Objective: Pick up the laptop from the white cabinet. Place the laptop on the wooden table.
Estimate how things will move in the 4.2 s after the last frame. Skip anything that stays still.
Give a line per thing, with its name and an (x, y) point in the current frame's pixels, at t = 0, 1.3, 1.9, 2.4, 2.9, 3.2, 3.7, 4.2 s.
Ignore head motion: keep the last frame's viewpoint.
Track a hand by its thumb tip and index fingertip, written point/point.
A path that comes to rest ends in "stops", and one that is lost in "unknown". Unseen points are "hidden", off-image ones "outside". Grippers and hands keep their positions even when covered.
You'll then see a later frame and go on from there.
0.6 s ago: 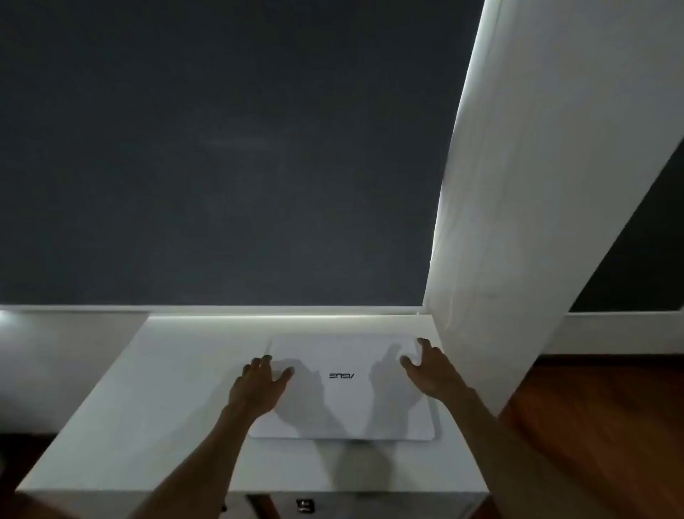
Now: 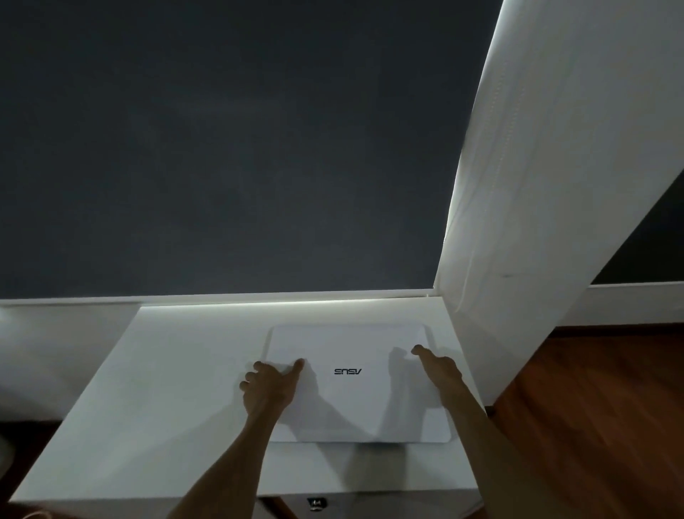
white ASUS laptop: (351, 381) outside hidden hidden hidden hidden hidden outside
left hand: (302, 360)/(262, 374) outside unknown
right hand: (409, 350)/(423, 372) outside unknown

